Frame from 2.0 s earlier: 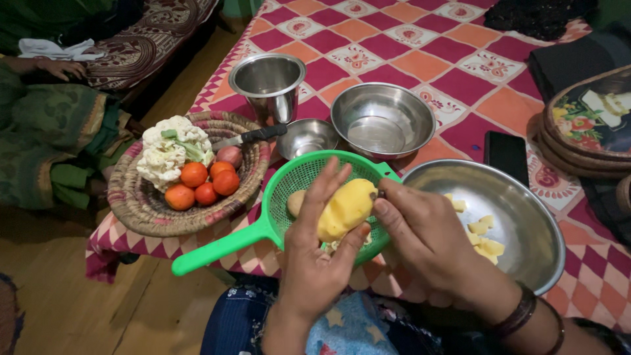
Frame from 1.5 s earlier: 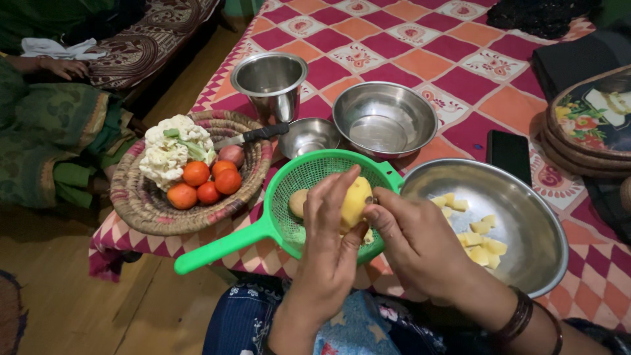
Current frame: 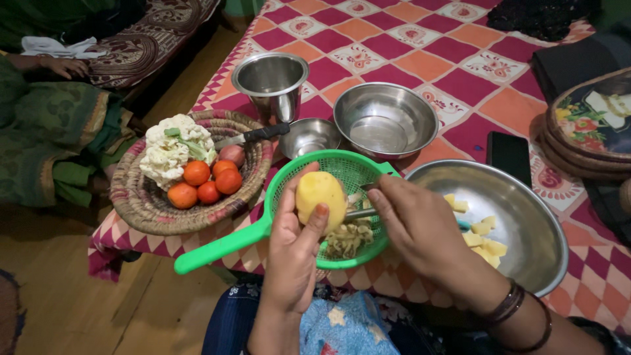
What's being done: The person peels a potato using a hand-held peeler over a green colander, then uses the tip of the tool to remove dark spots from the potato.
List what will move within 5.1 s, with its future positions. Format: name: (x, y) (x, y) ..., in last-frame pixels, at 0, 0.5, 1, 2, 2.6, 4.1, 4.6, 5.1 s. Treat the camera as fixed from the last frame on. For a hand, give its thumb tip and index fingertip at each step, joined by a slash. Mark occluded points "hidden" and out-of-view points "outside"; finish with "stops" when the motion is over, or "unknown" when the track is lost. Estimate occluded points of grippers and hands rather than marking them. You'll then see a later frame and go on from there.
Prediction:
peeled yellow potato: (320, 200) (341, 212) (342, 224) (342, 223) (323, 207) (319, 197) (335, 197) (341, 200)
teal-handled peeling knife: (373, 187) (377, 196) (375, 207) (377, 208) (367, 191) (378, 188) stops
left hand: (325, 204)/(316, 169) (352, 223)/(347, 184) (359, 245)/(343, 203) (362, 238)/(344, 198) (345, 211)/(330, 179) (317, 204)/(296, 172) (341, 213)/(327, 170) (351, 219)/(334, 170)
right hand: (372, 194)/(384, 198) (369, 211)/(388, 204) (371, 226)/(385, 215) (378, 220)/(386, 221) (366, 213)/(376, 203) (364, 206)/(387, 196) stops

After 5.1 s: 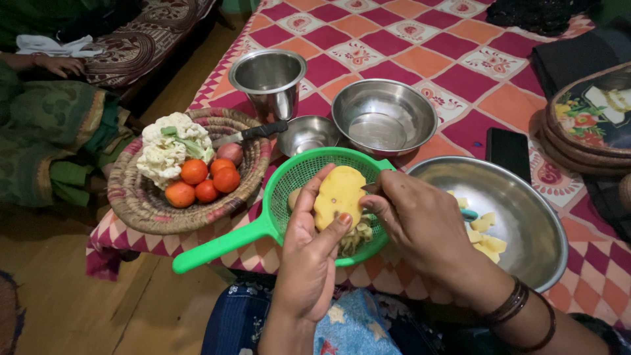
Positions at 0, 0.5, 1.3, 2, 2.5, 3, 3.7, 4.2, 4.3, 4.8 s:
peeled yellow potato: (339, 198) (346, 204) (307, 196) (318, 203) (325, 204) (324, 205) (329, 202) (321, 207) (321, 208) (327, 212)
teal-handled peeling knife: (373, 187) (376, 196) (368, 194) (355, 198) (354, 209) (352, 211) (357, 213) (352, 211) (352, 211) (358, 206)
left hand: (349, 217)/(332, 168) (351, 222)/(341, 172) (323, 207)/(290, 177) (292, 197)/(308, 176) (301, 198)/(310, 170) (304, 201)/(309, 170) (313, 199)/(327, 168) (313, 207)/(306, 178) (310, 209)/(305, 178) (323, 203)/(317, 189)
right hand: (364, 201)/(384, 198) (371, 205)/(383, 205) (363, 207)/(381, 203) (346, 228)/(364, 210) (344, 233)/(359, 204) (346, 231)/(353, 202) (353, 227)/(365, 218) (349, 225)/(353, 211) (347, 225)/(350, 208) (355, 218)/(367, 210)

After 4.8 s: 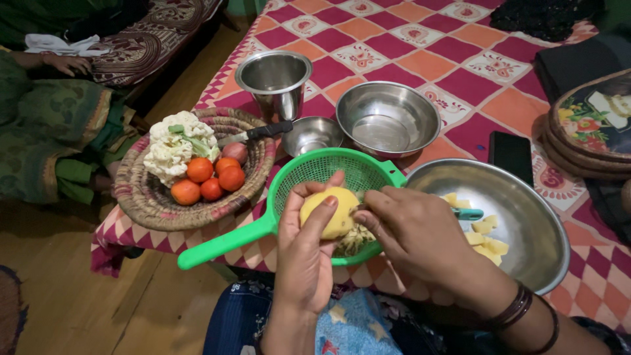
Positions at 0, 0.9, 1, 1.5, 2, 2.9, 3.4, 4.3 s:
peeled yellow potato: (330, 212) (332, 210) (328, 204) (313, 209) (328, 210) (343, 215) (343, 211) (350, 195)
teal-handled peeling knife: (362, 206) (364, 205) (360, 204) (362, 198) (359, 202) (364, 206) (367, 206) (373, 195)
left hand: (327, 203)/(321, 188) (346, 210)/(326, 207) (336, 204)/(319, 197) (307, 202)/(298, 185) (329, 207)/(321, 189) (325, 192)/(345, 174) (339, 211)/(339, 176) (359, 209)/(344, 166)
right hand: (359, 218)/(370, 210) (357, 220)/(368, 217) (354, 227)/(368, 219) (352, 218)/(372, 201) (350, 222)/(373, 208) (358, 219)/(363, 202) (361, 216)/(364, 222) (371, 205)/(372, 213)

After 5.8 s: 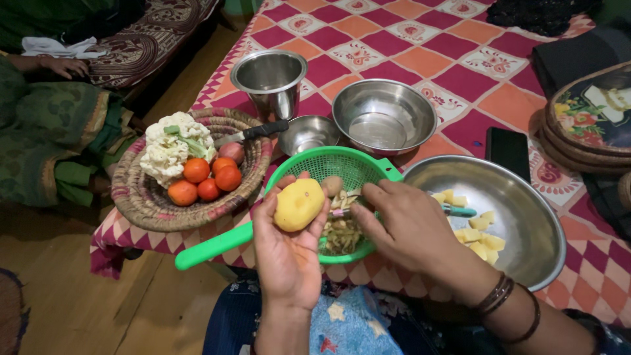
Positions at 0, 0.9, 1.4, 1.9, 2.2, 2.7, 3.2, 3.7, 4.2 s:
peeled yellow potato: (299, 204) (333, 217) (331, 219) (332, 221) (325, 206) (341, 200) (315, 189) (318, 195) (360, 167)
teal-handled peeling knife: (361, 198) (356, 199) (353, 210) (353, 217) (352, 211) (367, 195) (368, 196) (359, 194) (382, 189)
left hand: (266, 198)/(289, 181) (313, 186)/(324, 179) (321, 189)/(333, 187) (332, 189)/(334, 182) (333, 193)/(323, 177) (352, 214)/(339, 177) (326, 201)/(309, 170) (309, 189)/(299, 168) (349, 146)/(354, 143)
right hand: (356, 209)/(367, 202) (353, 213)/(367, 208) (351, 223)/(364, 213) (351, 229)/(365, 227) (350, 222)/(358, 229) (362, 204)/(374, 213) (361, 205)/(375, 208) (372, 207)/(372, 197) (392, 201)/(390, 195)

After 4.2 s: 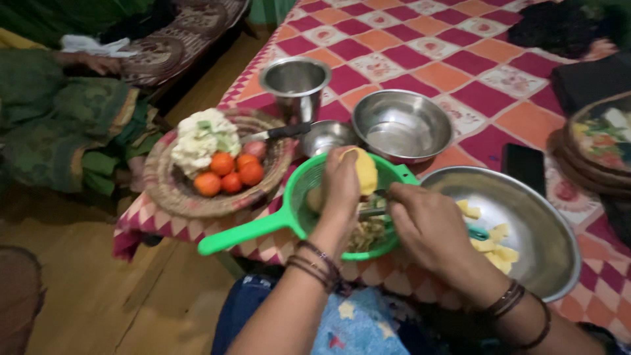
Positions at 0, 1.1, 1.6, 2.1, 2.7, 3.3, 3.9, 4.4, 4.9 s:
peeled yellow potato: (363, 171) (529, 165) (346, 198) (343, 213) (336, 224) (337, 225) (327, 216) (312, 212) (313, 212)
teal-handled peeling knife: (385, 193) (542, 180) (405, 188) (383, 185) (365, 199) (361, 200) (349, 204) (361, 187) (359, 190)
left hand: (352, 150)/(357, 148) (501, 144)/(501, 149) (334, 179)/(353, 186) (329, 190)/(342, 182) (325, 194)/(342, 191) (325, 190)/(347, 192) (315, 184)/(332, 183) (298, 191)/(319, 185) (288, 194)/(313, 179)
right hand: (394, 205)/(393, 199) (544, 196)/(539, 194) (411, 202)/(411, 198) (388, 194)/(391, 200) (355, 227)/(378, 222) (353, 221)/(359, 210) (347, 215)/(349, 216) (354, 205)/(375, 199) (361, 196)/(376, 207)

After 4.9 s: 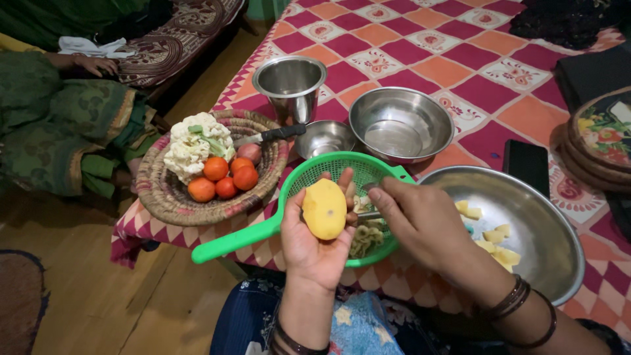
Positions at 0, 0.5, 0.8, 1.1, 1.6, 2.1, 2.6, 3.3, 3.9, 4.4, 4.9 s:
peeled yellow potato: (324, 208) (326, 213) (329, 215) (329, 212) (332, 210) (330, 210) (331, 204) (340, 185) (321, 179) (312, 184) (335, 192)
teal-handled peeling knife: (372, 187) (355, 211) (354, 213) (352, 212) (352, 213) (350, 213) (355, 213) (381, 191) (382, 194) (373, 187) (373, 189)
left hand: (301, 189)/(326, 175) (306, 184)/(322, 180) (311, 185)/(326, 179) (310, 183)/(327, 177) (315, 182)/(325, 175) (312, 183)/(321, 175) (316, 180)/(322, 170) (350, 196)/(330, 156) (346, 186)/(324, 156) (314, 186)/(291, 159) (345, 195)/(326, 162)
right hand: (374, 193)/(388, 205) (344, 233)/(368, 219) (345, 238)/(363, 214) (347, 235)/(362, 212) (350, 232)/(365, 215) (349, 231)/(363, 221) (352, 224)/(360, 234) (372, 201)/(383, 205) (372, 202)/(385, 197) (372, 204)/(387, 196) (358, 217)/(389, 195)

